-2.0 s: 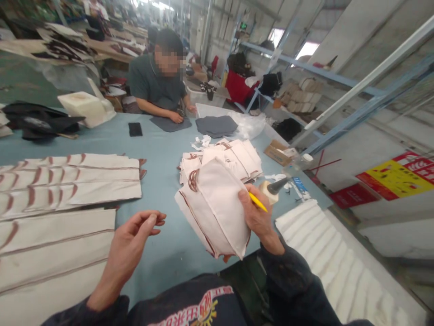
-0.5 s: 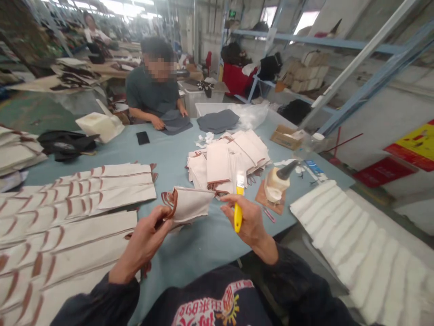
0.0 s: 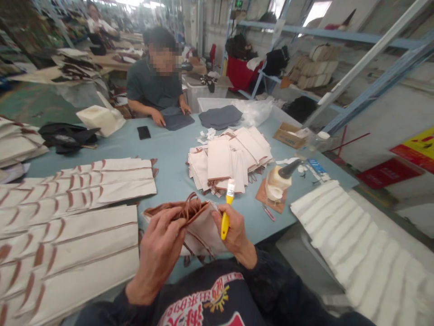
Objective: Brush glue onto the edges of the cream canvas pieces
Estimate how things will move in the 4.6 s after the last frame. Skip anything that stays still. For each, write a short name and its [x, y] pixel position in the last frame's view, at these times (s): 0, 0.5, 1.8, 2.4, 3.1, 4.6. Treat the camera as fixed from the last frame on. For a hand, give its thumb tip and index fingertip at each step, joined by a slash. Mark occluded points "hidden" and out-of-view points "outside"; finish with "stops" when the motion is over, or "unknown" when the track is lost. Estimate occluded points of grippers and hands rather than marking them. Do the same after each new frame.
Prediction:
yellow-handled glue brush: [227, 216] [243, 221] [249, 198] [230, 225] [236, 221] hidden
cream canvas piece with brown trim: [190, 228] [205, 219] [197, 222] [199, 215] [202, 211] [210, 221]
left hand: [181, 224]/[186, 223] [198, 235]/[196, 225] [191, 232]/[194, 244] [189, 232]/[191, 246] [192, 230]/[195, 242] [197, 212]/[196, 223]
right hand: [214, 213]/[215, 217] [234, 216]/[233, 219] [263, 190]/[233, 192] [232, 208]/[223, 226] [232, 206]/[224, 223] unknown

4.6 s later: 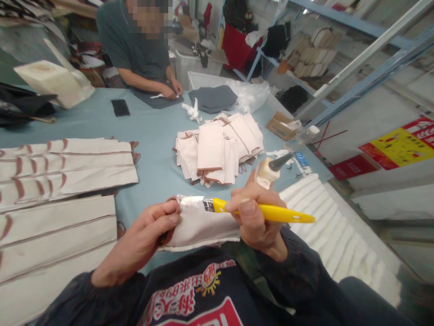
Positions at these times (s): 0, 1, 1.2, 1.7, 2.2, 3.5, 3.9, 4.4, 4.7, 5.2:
yellow-handled glue brush: hidden [229, 170] [238, 171] [241, 218] [239, 233] [244, 212] [244, 217] [216, 194] [238, 179] [247, 192]
cream canvas piece with brown trim: [200, 225] [209, 207] [205, 210] [184, 211] [187, 210] [195, 227] [196, 224] [193, 221] [204, 208] [200, 227]
left hand: [185, 216]/[183, 227] [189, 222]/[182, 236] [189, 225]/[192, 237] [181, 229]/[179, 246] [183, 228]/[185, 240] [186, 214]/[189, 221] [190, 213]/[190, 218] [193, 208]/[199, 208] [186, 216]/[189, 216] [189, 226]/[187, 242]

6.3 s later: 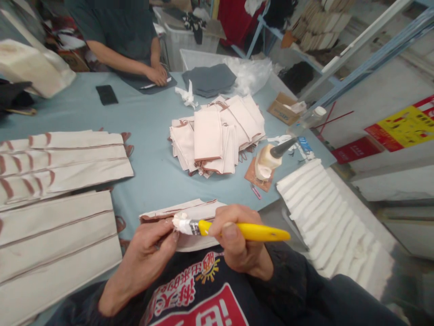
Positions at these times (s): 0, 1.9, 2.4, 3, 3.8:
yellow-handled glue brush: [229, 230] hidden [217, 187] [236, 174] [240, 233]
cream canvas piece with brown trim: [188, 223] [196, 235] [193, 223] [202, 211] [182, 217]
left hand: [176, 229]/[187, 238] [181, 222]/[192, 212] [179, 208]/[193, 202] [188, 226]/[185, 242] [171, 231]/[180, 245]

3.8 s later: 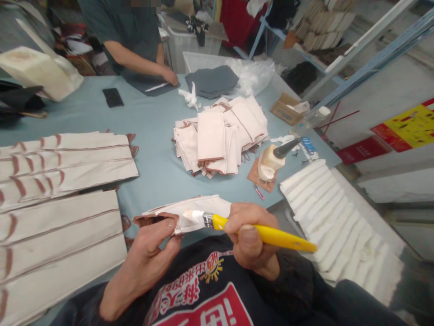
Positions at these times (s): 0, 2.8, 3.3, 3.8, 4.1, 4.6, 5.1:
yellow-handled glue brush: [244, 230] [227, 204] [219, 202] [235, 186] [235, 187] [229, 189] [216, 184]
cream canvas piece with brown trim: [186, 216] [195, 217] [193, 213] [197, 211] [191, 214] [187, 211] [184, 213]
left hand: [176, 229]/[184, 243] [185, 219]/[194, 209] [186, 216]/[195, 208] [185, 216]/[193, 205] [178, 224]/[187, 228] [187, 218]/[196, 221] [157, 220]/[160, 223]
right hand: [226, 233]/[210, 239] [221, 199]/[210, 206] [222, 199]/[211, 200] [240, 184]/[223, 188] [232, 187]/[222, 184] [226, 191]/[217, 190] [215, 185]/[211, 183]

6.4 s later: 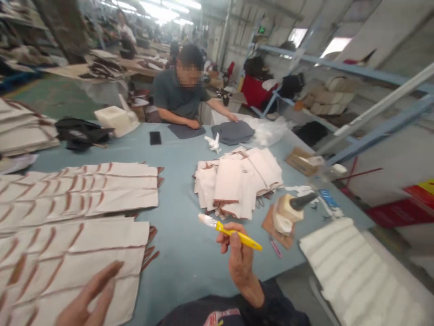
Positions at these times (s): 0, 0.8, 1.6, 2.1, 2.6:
yellow-handled glue brush: [231, 233] [327, 256] [290, 240] [255, 215] [274, 228]
cream canvas piece with brown trim: [228, 180] [231, 171] [205, 214] [219, 222] [225, 254]
right hand: [236, 231]/[226, 229] [336, 253]/[318, 248] [282, 238]/[274, 233] [237, 224]/[233, 212] [259, 223]/[256, 227]

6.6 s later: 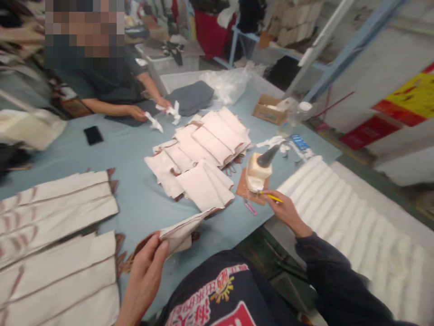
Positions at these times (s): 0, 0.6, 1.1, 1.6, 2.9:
yellow-handled glue brush: [269, 196] [176, 261] [164, 274] [169, 250] [179, 249]
cream canvas piece with brown trim: [178, 234] [161, 265] [143, 290] [153, 272] [150, 234]
left hand: [166, 244]/[168, 241] [132, 270]/[155, 244] [118, 291]/[146, 263] [134, 274]/[147, 270] [150, 263]/[161, 272]
right hand: [262, 196]/[260, 195] [181, 256]/[175, 256] [160, 280]/[153, 274] [166, 255]/[160, 249] [171, 234]/[188, 242]

